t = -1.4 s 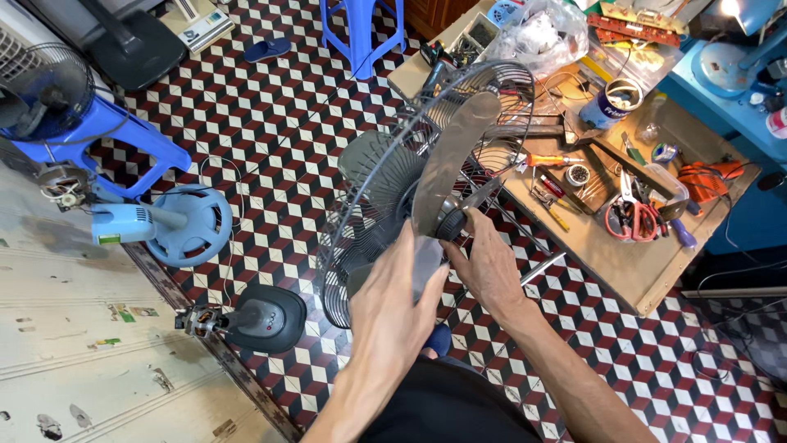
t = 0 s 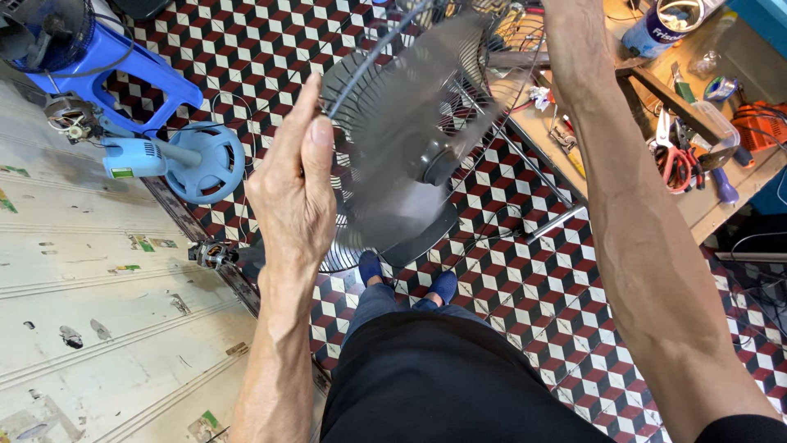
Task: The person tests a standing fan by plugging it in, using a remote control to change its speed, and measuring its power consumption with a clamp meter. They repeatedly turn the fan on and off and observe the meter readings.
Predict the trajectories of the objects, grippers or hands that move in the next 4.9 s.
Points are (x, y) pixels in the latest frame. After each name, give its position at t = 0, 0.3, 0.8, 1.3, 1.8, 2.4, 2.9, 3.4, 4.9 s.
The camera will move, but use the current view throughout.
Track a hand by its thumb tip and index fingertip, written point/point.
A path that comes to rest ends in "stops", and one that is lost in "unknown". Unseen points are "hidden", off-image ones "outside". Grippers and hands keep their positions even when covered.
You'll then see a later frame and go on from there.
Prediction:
dark grey standing fan: (412, 145) (417, 142) (425, 150) (421, 156) (428, 149) (381, 193) stops
black power cord with plug: (492, 237) (492, 237) (492, 237) (492, 237) (492, 237) (492, 237) (492, 237) (483, 232) outside
left hand: (321, 122)/(310, 82) (354, 157)/(339, 112) (386, 173)/(368, 129) (374, 179)/(353, 133) (402, 176)/(383, 130) (526, 288)/(516, 258) (506, 309)/(490, 299) (485, 287)/(467, 284) outside
right hand: outside outside/(567, 28) (608, 6)/(587, 33) (583, 27)/(579, 42) (695, 139)/(678, 113) (594, 270)/(585, 262) (532, 282)/(532, 279) (494, 239)/(494, 230) outside

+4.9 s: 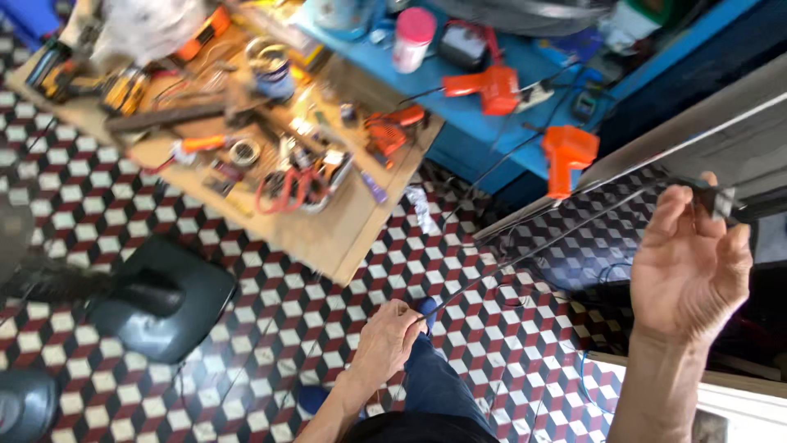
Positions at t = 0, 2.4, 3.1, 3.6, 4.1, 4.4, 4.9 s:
black power cord with plug: (590, 219) (256, 410) stops
left hand: (424, 323)/(421, 320) (401, 357)/(379, 349) outside (254, 423)/(253, 421) (248, 438)/(250, 437) (247, 426)/(248, 425) outside/(229, 434)

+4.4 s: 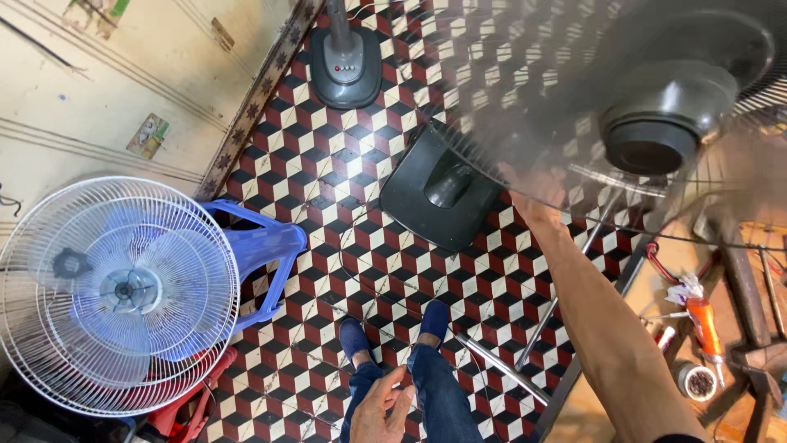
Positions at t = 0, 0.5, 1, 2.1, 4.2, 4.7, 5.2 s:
pale green remote control: hidden hidden hidden (759, 210) hidden outside (506, 429)
left hand: (408, 387)/(398, 365) (405, 400)/(408, 377) (642, 431)/(615, 398) (589, 348)/(570, 331) unknown
right hand: (504, 169)/(525, 184) (500, 324)/(509, 314) (715, 340)/(697, 331) (736, 215)/(774, 223) unknown

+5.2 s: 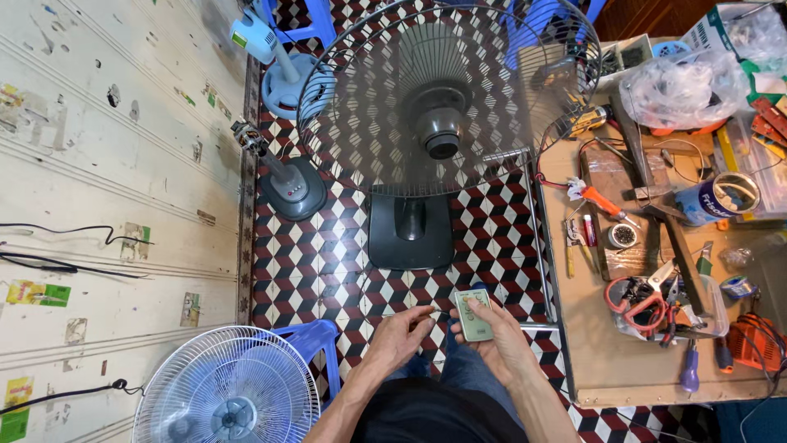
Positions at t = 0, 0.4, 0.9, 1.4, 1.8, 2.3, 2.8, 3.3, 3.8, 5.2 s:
pale green remote control: (475, 315) (476, 313) (478, 315) (492, 322) (501, 331) (493, 317) (481, 318) (460, 331) stops
left hand: (431, 321)/(430, 308) (430, 321)/(430, 308) (431, 321)/(431, 308) (435, 323)/(434, 312) (427, 305)/(424, 298) (399, 306)/(401, 297) (408, 241)/(399, 238) (403, 191)/(397, 177) (412, 189)/(388, 170) (414, 187)/(394, 156)
right hand: (474, 301)/(463, 301) (475, 301)/(465, 301) (478, 303)/(468, 304) (490, 312)/(479, 310) (503, 317)/(491, 315) (494, 303)/(480, 303) (490, 305)/(471, 306) (465, 315)/(450, 324) stops

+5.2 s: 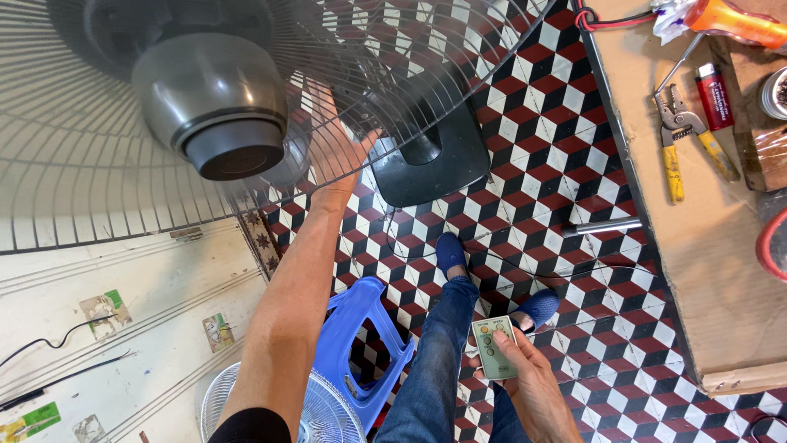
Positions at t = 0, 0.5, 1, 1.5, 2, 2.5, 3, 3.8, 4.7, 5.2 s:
left hand: (379, 132)/(321, 99) (377, 130)/(322, 106) (378, 138)/(324, 110) stops

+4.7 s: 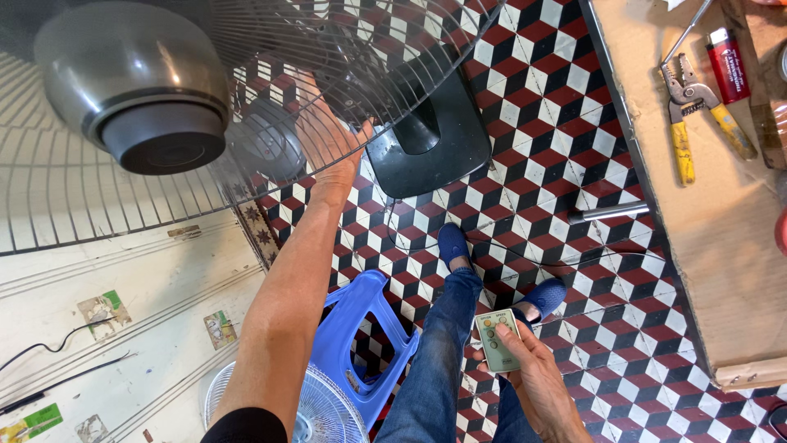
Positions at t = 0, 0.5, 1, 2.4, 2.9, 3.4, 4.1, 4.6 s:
pale green remote control: (500, 340) (502, 340) (509, 363) (546, 441) (529, 413) (505, 361) (516, 337) (508, 338)
left hand: (369, 121)/(315, 104) (374, 128)/(316, 104) (372, 192)/(327, 156) (238, 287)/(290, 265) (273, 254)/(317, 241) (359, 164)/(313, 137) (357, 115)/(311, 121) (363, 112)/(304, 102)
right hand: (502, 330)/(487, 326) (503, 330)/(488, 327) (512, 350)/(498, 343) (551, 430)/(524, 394) (535, 405)/(513, 377) (507, 345)/(490, 336) (518, 327)/(501, 323) (510, 327)/(495, 325)

